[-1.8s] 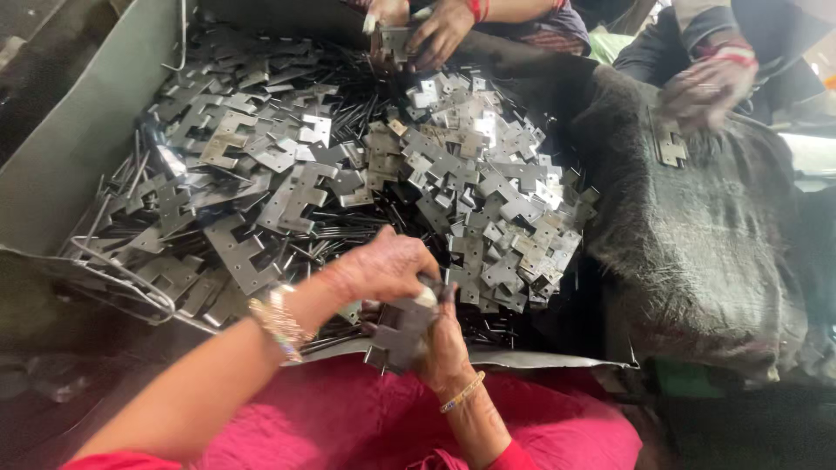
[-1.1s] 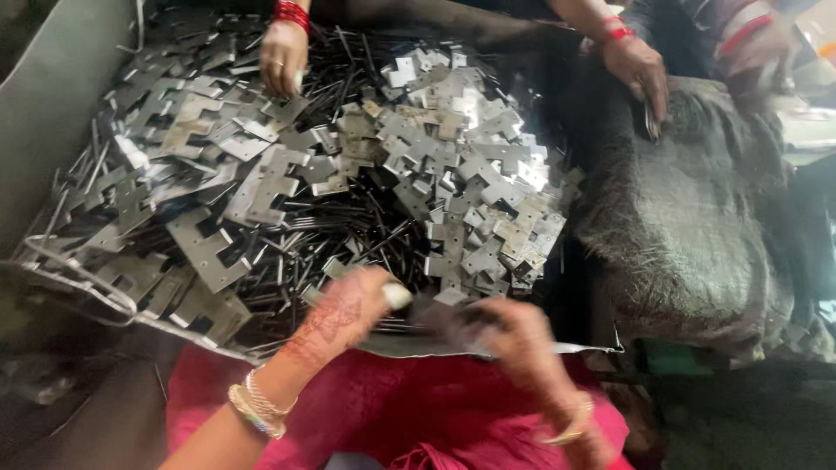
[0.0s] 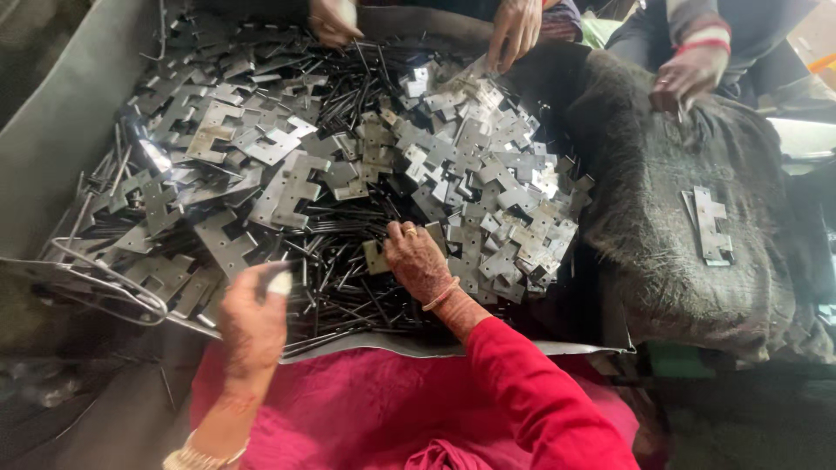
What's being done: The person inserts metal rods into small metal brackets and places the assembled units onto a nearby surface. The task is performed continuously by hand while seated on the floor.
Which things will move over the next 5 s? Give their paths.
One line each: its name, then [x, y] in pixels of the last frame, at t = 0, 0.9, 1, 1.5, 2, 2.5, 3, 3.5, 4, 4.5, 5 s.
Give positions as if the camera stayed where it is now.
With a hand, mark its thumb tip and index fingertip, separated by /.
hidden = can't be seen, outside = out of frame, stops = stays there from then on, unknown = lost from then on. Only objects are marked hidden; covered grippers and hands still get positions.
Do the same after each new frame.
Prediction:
steel hinge leaf: [381, 256] [428, 337] [421, 340] [424, 306] [758, 280] [731, 251] [731, 251] [731, 251] hidden hidden hidden
steel hinge leaf: hidden [411, 304] [407, 332] [409, 310] [758, 280] [732, 251] [732, 251] [732, 251] hidden hidden hidden
steel hinge leaf: hidden hidden hidden hidden [313, 199] [344, 164] stops
steel hinge leaf: hidden hidden hidden hidden hidden hidden [406, 243] [579, 300] [485, 365] [450, 310] [439, 314]
thin metal rod: hidden hidden hidden hidden hidden hidden [311, 255] [559, 298] [466, 367] [441, 313] [426, 297]
steel hinge leaf: hidden hidden hidden hidden hidden hidden hidden hidden hidden [356, 224] [428, 329]
left hand: [284, 281]/[285, 265] [382, 302]/[386, 295] [387, 331]/[386, 320] [390, 297]/[392, 301] [295, 203]/[291, 183] [305, 277]/[294, 263] [328, 257]/[330, 248] [455, 236]/[477, 218] [437, 260]/[442, 251] [344, 196]/[333, 178] [419, 310]/[407, 291]
right hand: [397, 250]/[397, 244] [457, 294]/[417, 291] [444, 299]/[410, 292] [423, 320]/[418, 296] [703, 221]/[747, 217] [411, 221]/[416, 209] [411, 239]/[416, 235] [611, 269]/[591, 265] [500, 334]/[481, 324] [450, 287]/[434, 279] [449, 281]/[421, 277]

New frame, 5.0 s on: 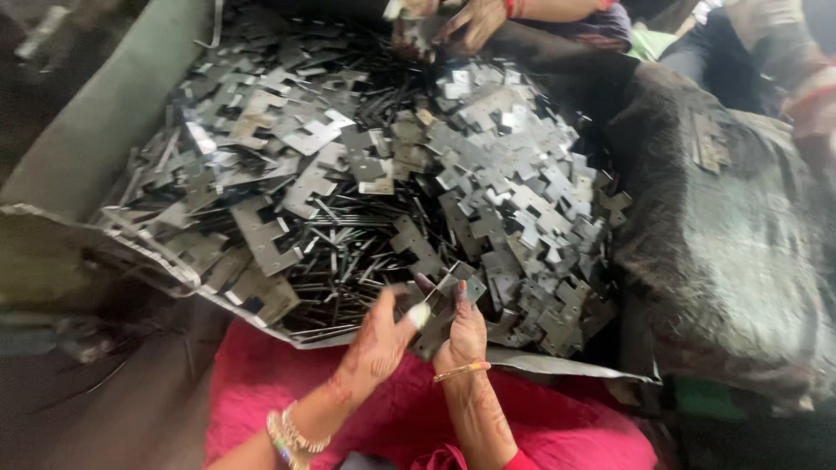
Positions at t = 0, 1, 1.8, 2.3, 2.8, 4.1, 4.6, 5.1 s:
steel hinge leaf: [447, 311] [761, 263] [761, 263] [761, 263] hidden hidden hidden hidden
thin metal rod: [435, 292] [746, 262] [746, 262] [746, 262] hidden hidden hidden hidden
steel hinge leaf: [435, 324] [766, 265] [766, 265] [766, 265] hidden hidden hidden hidden
steel hinge leaf: hidden hidden [456, 190] [504, 301] [427, 323] [778, 290] stops
steel hinge leaf: [415, 245] [415, 245] [415, 245] [391, 228] [418, 316] [783, 279] stops
steel hinge leaf: hidden hidden hidden hidden hidden hidden [363, 223] [483, 289]
left hand: [428, 304]/[418, 285] [366, 262]/[361, 259] [370, 249]/[368, 241] [383, 231]/[379, 220] [418, 281]/[423, 259] [405, 342]/[412, 328] [305, 294]/[309, 273] [377, 179]/[376, 181]
right hand: [460, 280]/[432, 273] [644, 268]/[661, 245] [476, 196]/[483, 212] [512, 281]/[505, 269] [452, 282]/[424, 276] [460, 297]/[436, 301] [381, 226]/[381, 226] [481, 279]/[468, 269]

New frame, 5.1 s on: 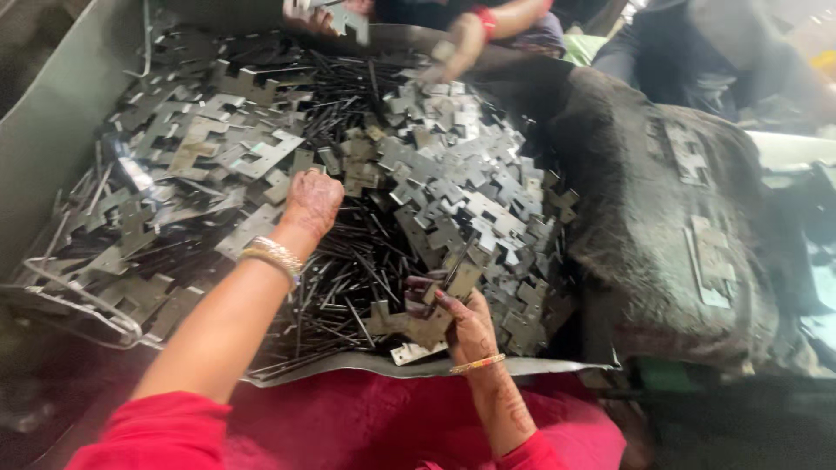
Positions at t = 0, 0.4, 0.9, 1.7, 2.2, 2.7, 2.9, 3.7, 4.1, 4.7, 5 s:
steel hinge leaf: [448, 298] [435, 316] [415, 316] [692, 246] [716, 257] stops
steel hinge leaf: hidden hidden hidden [275, 194] [357, 374] [419, 252] [379, 257] [650, 366] [711, 391] [711, 397] [682, 409]
left hand: [330, 196]/[330, 198] [300, 224]/[297, 227] [413, 288]/[401, 261] [267, 221]/[260, 226] [348, 313]/[353, 288] [274, 287]/[282, 268] [266, 290]/[271, 264] [517, 276]/[518, 266] [721, 282]/[730, 268] [756, 242]/[770, 215] [358, 198]/[364, 190]
right hand: [445, 287]/[431, 278] [450, 283]/[436, 280] [446, 289]/[428, 273] [667, 258]/[691, 255] [385, 342]/[365, 310] [413, 240]/[410, 225] [382, 257]/[383, 254] [642, 335]/[626, 327] [669, 378]/[638, 364] [667, 377]/[639, 366] [690, 388]/[667, 368]

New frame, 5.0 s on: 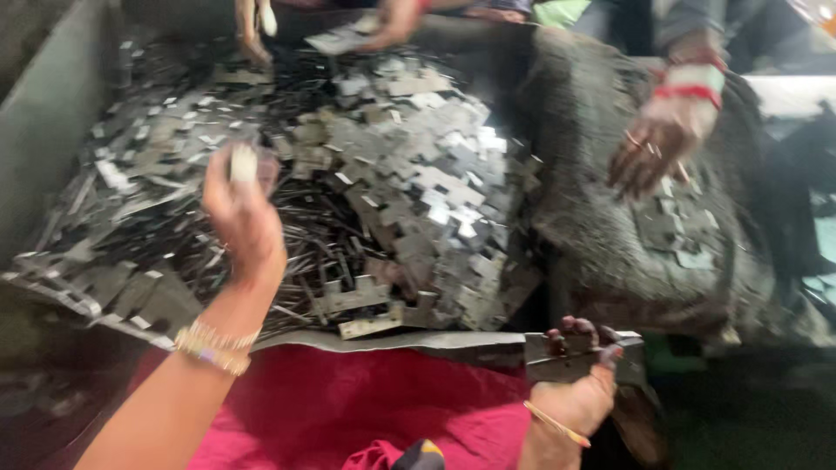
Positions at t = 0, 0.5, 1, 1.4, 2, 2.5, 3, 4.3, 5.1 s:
steel hinge leaf: [581, 356] [417, 332] [391, 307] [376, 294] [362, 311] [617, 213] [635, 207] stops
steel hinge leaf: hidden [359, 280] [367, 296] [367, 305] [360, 307] [618, 213] [639, 209] stops
steel hinge leaf: hidden [197, 169] [197, 169] [197, 169] [197, 168] [256, 214] [285, 308] [421, 291] [370, 288]
left hand: [258, 157]/[267, 150] [360, 295]/[350, 259] [370, 255]/[377, 243] [352, 313]/[358, 300] [250, 187]/[245, 185] [223, 215]/[226, 203] [305, 303]/[321, 296] [398, 212]/[381, 194] [367, 255]/[365, 242]
right hand: [624, 345]/[604, 326] [438, 308]/[426, 299] [434, 287]/[403, 276] [377, 294]/[374, 272] [374, 326]/[384, 303] [615, 227]/[635, 217] [328, 338]/[325, 312] [444, 270]/[433, 260] [422, 268]/[390, 266]

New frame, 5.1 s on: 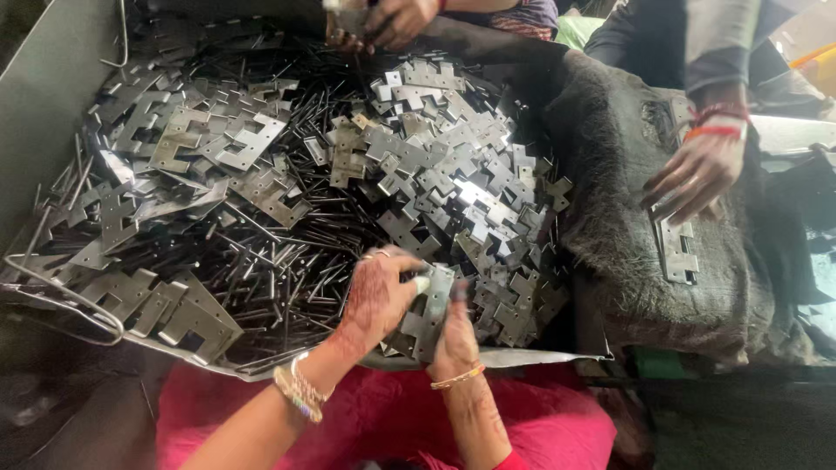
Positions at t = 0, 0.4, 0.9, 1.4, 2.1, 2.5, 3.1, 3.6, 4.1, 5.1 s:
steel hinge leaf: [428, 313] [382, 306] [571, 267] [683, 239] [683, 239] [683, 239] [683, 239] hidden hidden hidden
steel hinge leaf: hidden hidden hidden hidden [386, 233] [623, 274] [402, 336] [340, 339] [578, 246] [671, 232]
steel hinge leaf: hidden hidden hidden hidden hidden hidden [361, 272] [333, 344] [577, 246] [680, 231]
left hand: [424, 280]/[420, 266] [349, 317]/[362, 298] [299, 203]/[299, 197] [327, 225]/[317, 221] [309, 253]/[308, 242] [419, 232]/[389, 206] [340, 280]/[336, 253] [349, 332]/[352, 313] [220, 337]/[197, 314] [309, 361]/[324, 332]
right hand: [464, 290]/[428, 287] [422, 287]/[464, 259] [574, 276]/[578, 273] [504, 271]/[499, 249] [404, 237]/[407, 240] [621, 248]/[619, 240] [415, 299]/[388, 294] [389, 299]/[406, 260] [579, 254]/[585, 247] [407, 238]/[397, 242]

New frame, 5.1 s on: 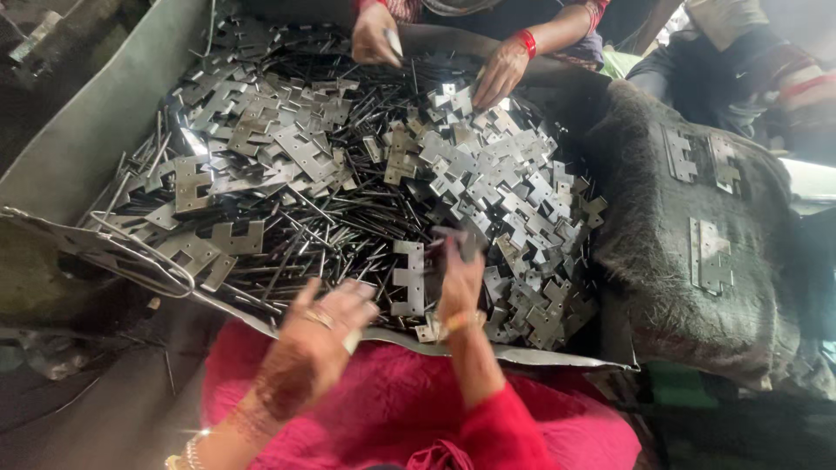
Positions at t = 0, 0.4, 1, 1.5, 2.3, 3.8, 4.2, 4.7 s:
steel hinge leaf: hidden [464, 215] [511, 315] [463, 304] [574, 270] [757, 267] stops
steel hinge leaf: hidden hidden [414, 225] [446, 281] [573, 271] [760, 268] stops
steel hinge leaf: [409, 278] [409, 278] [409, 278] [409, 278] [395, 268] [441, 228] [582, 317] [496, 318]
left hand: [355, 332]/[372, 306] [380, 256]/[382, 245] [369, 242]/[379, 229] [401, 290]/[401, 269] [392, 269]/[373, 248] [348, 278]/[353, 260] [494, 283]/[484, 269] [337, 287]/[343, 252]
right hand: [448, 234]/[437, 237] [473, 232]/[476, 232] [491, 296]/[470, 292] [467, 281]/[440, 268] [544, 289]/[550, 276] [448, 237]/[451, 237] [605, 303]/[581, 291] [495, 287]/[479, 284]

